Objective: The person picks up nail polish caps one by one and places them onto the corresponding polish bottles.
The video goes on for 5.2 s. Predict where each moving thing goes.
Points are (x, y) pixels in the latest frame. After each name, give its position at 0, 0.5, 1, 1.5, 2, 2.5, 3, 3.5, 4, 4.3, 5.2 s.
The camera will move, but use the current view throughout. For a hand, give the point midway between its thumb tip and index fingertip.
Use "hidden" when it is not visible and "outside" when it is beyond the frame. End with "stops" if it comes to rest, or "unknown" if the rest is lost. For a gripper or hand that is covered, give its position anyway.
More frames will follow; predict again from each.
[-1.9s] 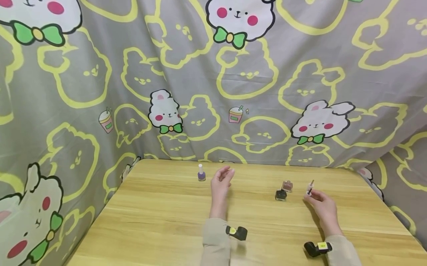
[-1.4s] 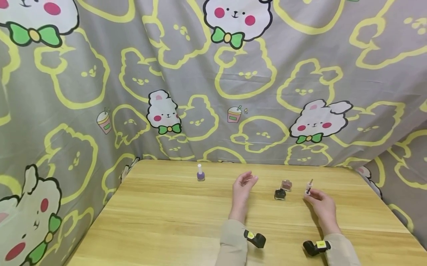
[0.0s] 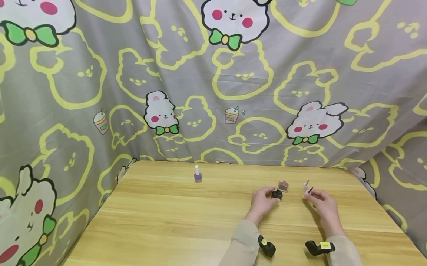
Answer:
black nail polish bottle: (277, 194) (278, 194) (277, 194) (277, 194) (269, 190) (265, 187) (265, 188) (267, 189) (270, 191) (272, 192) (271, 196)
white cap with black brush: (308, 194) (307, 194) (307, 193) (306, 190) (301, 184) (288, 186) (286, 188) (283, 189) (283, 190) (282, 191) (280, 194)
left hand: (280, 195) (279, 197) (279, 198) (278, 198) (270, 193) (266, 189) (266, 190) (269, 191) (272, 193) (274, 195) (275, 198)
right hand: (308, 195) (308, 195) (308, 194) (307, 190) (301, 186) (288, 186) (283, 187) (281, 189) (281, 190) (280, 192) (279, 196)

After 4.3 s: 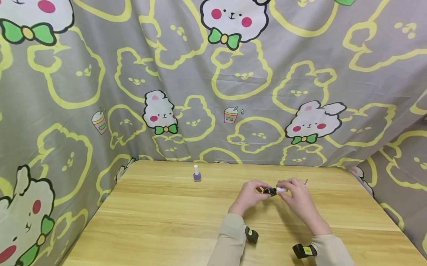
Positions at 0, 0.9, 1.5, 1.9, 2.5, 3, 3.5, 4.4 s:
white cap with black brush: (281, 190) (279, 193) (272, 184) (274, 187) stops
right hand: (280, 191) (278, 195) (278, 182) (276, 184) (278, 188) (280, 184) (277, 184) (280, 182)

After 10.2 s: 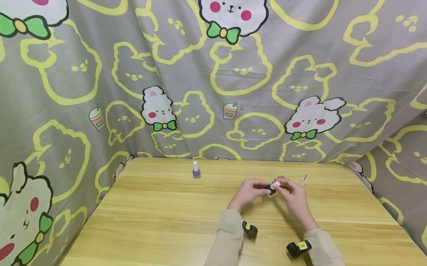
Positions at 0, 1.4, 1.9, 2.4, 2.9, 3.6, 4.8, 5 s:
black nail polish bottle: (270, 189) (262, 184) (248, 179) (240, 176) (235, 175) stops
white cap with black brush: (276, 185) (266, 179) (252, 173) (243, 171) (238, 169) (236, 167) stops
left hand: (272, 190) (263, 184) (249, 179) (241, 177) (235, 175) stops
right hand: (276, 183) (280, 180) (299, 174) (311, 174) (316, 177) (314, 183) (305, 181) (305, 181)

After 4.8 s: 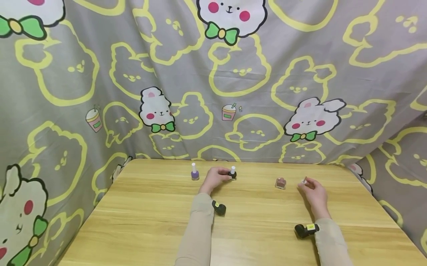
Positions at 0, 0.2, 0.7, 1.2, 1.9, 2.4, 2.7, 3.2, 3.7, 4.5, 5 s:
white cap with pink brush: (304, 183) (303, 182) (303, 182) (304, 182) (305, 183) (311, 184) (313, 184) (312, 183) (310, 182) (308, 180) (308, 179)
left hand: (232, 176) (231, 176) (232, 173) (235, 166) (258, 170) (270, 178) (274, 181) (279, 183) (285, 183) (284, 185) (279, 187)
right hand: (305, 183) (305, 183) (305, 183) (305, 184) (305, 186) (311, 186) (314, 186) (311, 185) (309, 183) stops

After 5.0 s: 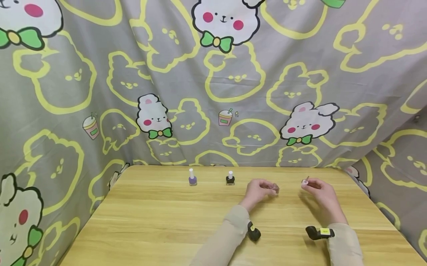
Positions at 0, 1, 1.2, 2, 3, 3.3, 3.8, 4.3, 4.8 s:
dusty pink nail polish bottle: (274, 188) (267, 194) (266, 196) (266, 197) (269, 201) (270, 203) (270, 205) (269, 202) (267, 199)
white cap with pink brush: (304, 183) (287, 189) (287, 191) (287, 190) (283, 194) (280, 197) (277, 203) (274, 197) (271, 193)
left hand: (276, 190) (269, 197) (269, 200) (269, 201) (272, 204) (273, 206) (274, 209) (272, 205) (270, 200)
right hand: (304, 184) (287, 191) (286, 193) (286, 193) (283, 197) (280, 200) (276, 207) (274, 199) (277, 189)

